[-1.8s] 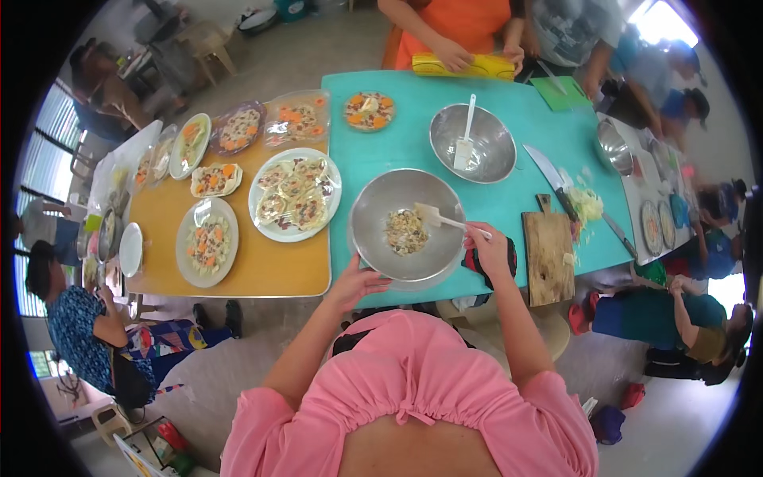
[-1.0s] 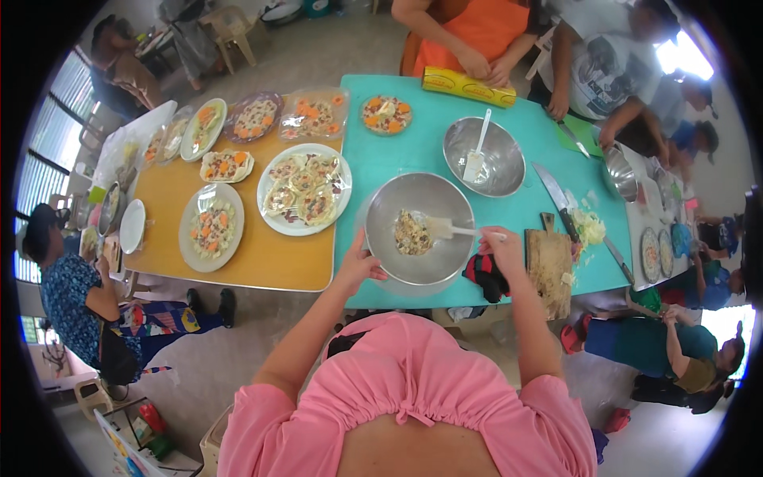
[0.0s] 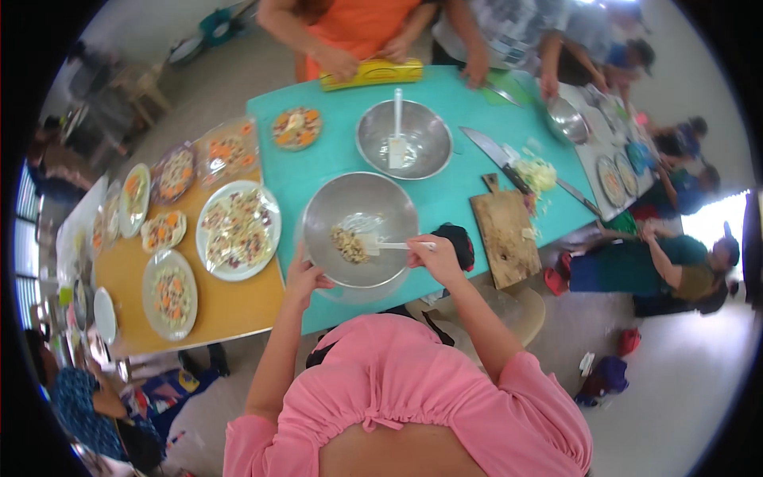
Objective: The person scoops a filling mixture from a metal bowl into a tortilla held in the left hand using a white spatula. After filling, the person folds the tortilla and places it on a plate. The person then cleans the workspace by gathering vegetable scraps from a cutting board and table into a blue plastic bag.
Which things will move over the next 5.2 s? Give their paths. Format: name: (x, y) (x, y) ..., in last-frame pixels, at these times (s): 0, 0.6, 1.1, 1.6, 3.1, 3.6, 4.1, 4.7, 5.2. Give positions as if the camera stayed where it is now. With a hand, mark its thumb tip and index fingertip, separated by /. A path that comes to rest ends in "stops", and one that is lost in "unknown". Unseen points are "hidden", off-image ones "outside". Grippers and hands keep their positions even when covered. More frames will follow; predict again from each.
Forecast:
white spatula: (384, 246) (412, 226) (413, 240) (402, 246) stops
pale leaf-like tortilla wrap: hidden hidden hidden hidden (538, 181) (493, 226) (495, 224) (473, 202) (442, 190)
left hand: (324, 269)/(305, 240) (323, 271)/(306, 236) (314, 269)/(296, 238) (302, 256)/(280, 228) (369, 185)/(352, 160) (481, 207)/(476, 213) (489, 208)/(484, 191) (466, 205)/(467, 189) (441, 190)/(441, 186)
right hand: (415, 242)/(411, 245) (426, 224)/(425, 224) (424, 233)/(424, 237) (519, 205)/(519, 206) (536, 190)/(535, 186) (511, 236)/(511, 230) (510, 236)/(514, 223) (489, 206)/(502, 192) (464, 203)/(464, 197)

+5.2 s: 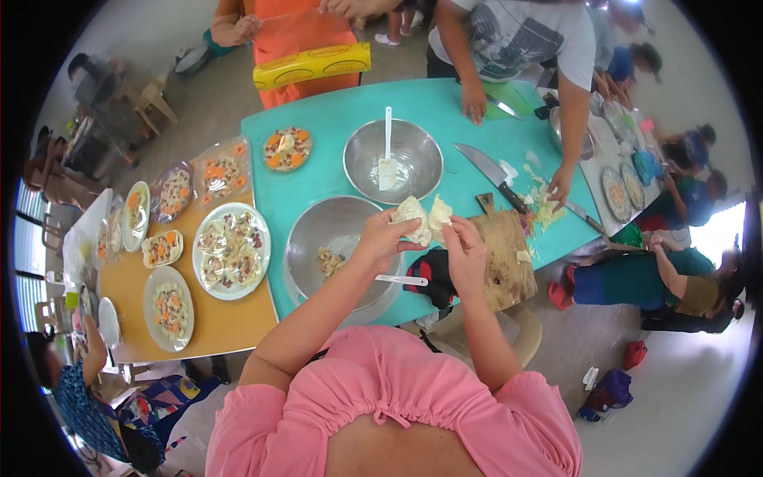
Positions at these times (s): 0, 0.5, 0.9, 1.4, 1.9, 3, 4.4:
white spatula: (385, 278) (385, 278) (385, 278) (385, 278) (366, 277) (339, 264) (347, 236)
pale leaf-like tortilla wrap: (421, 219) (418, 219) (412, 231) (365, 240) (269, 253) (283, 264) (320, 236)
left hand: (419, 220)/(421, 214) (410, 216)/(418, 210) (407, 235)/(413, 218) (358, 237)/(363, 228) (252, 247)/(259, 241) (267, 260)/(275, 253) (319, 261)/(319, 217)
right hand: (444, 232)/(445, 225) (422, 241)/(422, 228) (429, 233)/(434, 214) (374, 231)/(376, 229) (400, 283)/(408, 268) (357, 268)/(350, 260) (401, 246)/(374, 233)

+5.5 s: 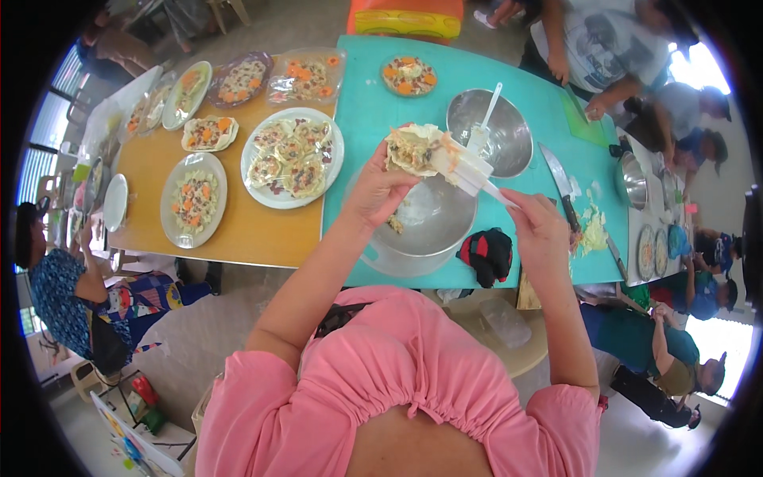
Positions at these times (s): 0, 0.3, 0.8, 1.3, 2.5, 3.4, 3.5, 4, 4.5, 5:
white spatula: (482, 181) (470, 191) (460, 199) (454, 205) (456, 186) (468, 182) (479, 171) (436, 218) (470, 236) (470, 236)
pale leaf-like tortilla wrap: (415, 150) (362, 157) (343, 177) (355, 179) (397, 182) (414, 177) (411, 176) (390, 167) (408, 152) (415, 152)
left hand: (416, 179)/(410, 127) (361, 182)/(353, 137) (345, 193)/(331, 163) (353, 195)/(344, 162) (386, 204)/(389, 164) (405, 193)/(412, 153) (400, 192)/(405, 155) (382, 184)/(382, 150) (402, 173)/(395, 139) (406, 177)/(402, 138)
right hand: (514, 210)/(509, 192) (506, 205)/(499, 192) (444, 177)/(441, 178) (475, 206)/(467, 204) (479, 208)/(471, 193) (495, 219)/(488, 198) (504, 209)/(500, 190) (450, 218)/(448, 208) (415, 178)/(412, 169) (412, 170)/(426, 155)

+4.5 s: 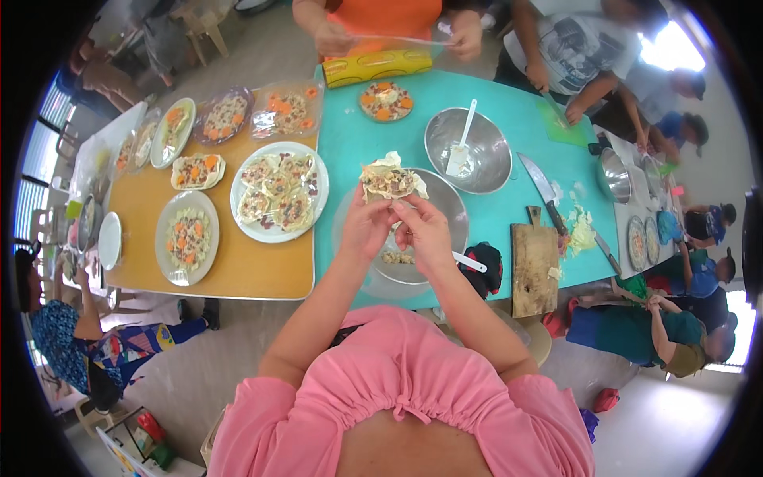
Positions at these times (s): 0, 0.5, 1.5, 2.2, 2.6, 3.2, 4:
white spatula: (459, 258) (459, 258) (459, 258) (459, 258) (459, 258) (459, 258) (451, 216)
pale leaf-like tortilla wrap: (391, 180) (398, 179) (383, 182) (370, 198) (368, 198) (351, 207) (332, 217)
left hand: (387, 201)/(378, 168) (391, 204)/(385, 166) (345, 199)/(351, 175) (335, 188)/(347, 175) (324, 193)/(352, 179) (323, 201)/(347, 184) (310, 212)/(328, 197)
right hand: (400, 204)/(396, 196) (396, 197)/(408, 181) (401, 196)/(402, 168) (387, 223)/(385, 192) (380, 224)/(379, 192) (374, 228)/(370, 204) (460, 229)/(458, 228)

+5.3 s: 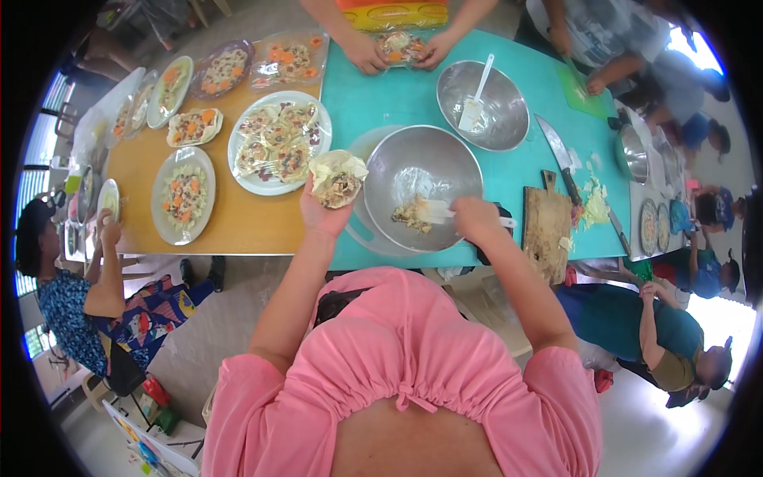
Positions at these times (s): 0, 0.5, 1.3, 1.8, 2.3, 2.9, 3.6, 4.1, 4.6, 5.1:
white spatula: (451, 213) (468, 204) (402, 192) (422, 187) (451, 180) (445, 160) (458, 157) (439, 172) (442, 162) (455, 185)
pale leaf-like tortilla wrap: hidden (337, 180) (333, 160) (334, 160) (353, 155) (397, 166) (388, 161) (341, 177) stops
right hand: (462, 216)/(460, 216) (474, 214)/(467, 207) (407, 210)/(402, 198) (430, 207)/(423, 195) (464, 205)/(457, 190) (477, 197)/(461, 172) (489, 194)/(474, 169) (455, 184)/(449, 179) (457, 175)/(453, 174) (467, 192)/(465, 193)

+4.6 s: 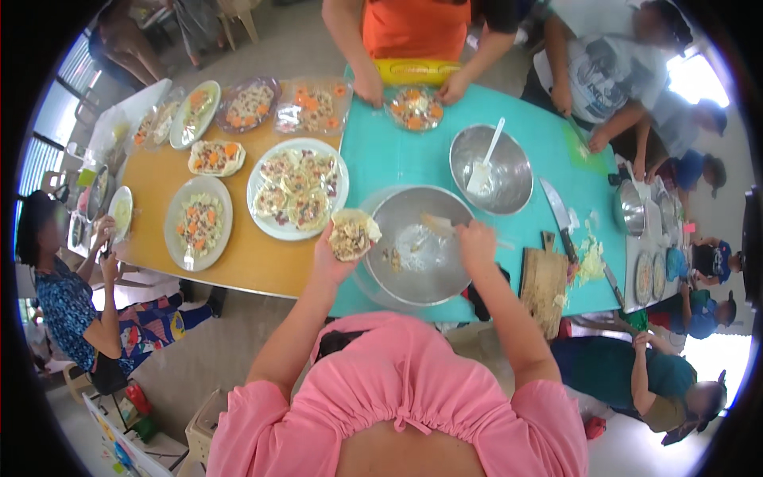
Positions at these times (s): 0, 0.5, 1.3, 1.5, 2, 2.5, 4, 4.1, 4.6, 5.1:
white spatula: (452, 229) (461, 250) (418, 262) (419, 260) (419, 253) (408, 255) (430, 255) (430, 261) (429, 272) (415, 269)
pale leaf-like tortilla wrap: (353, 235) (353, 235) (356, 236) (356, 237) (341, 243) (348, 246) (345, 248) (347, 251) (353, 250) (330, 256)
right hand: (462, 237)/(458, 235) (470, 253)/(468, 253) (426, 267)/(421, 258) (425, 268)/(421, 258) (428, 260)/(425, 250) (420, 264)/(413, 250) (446, 257)/(438, 252) (447, 260)/(438, 257) (438, 273)/(433, 268) (423, 273)/(419, 265)

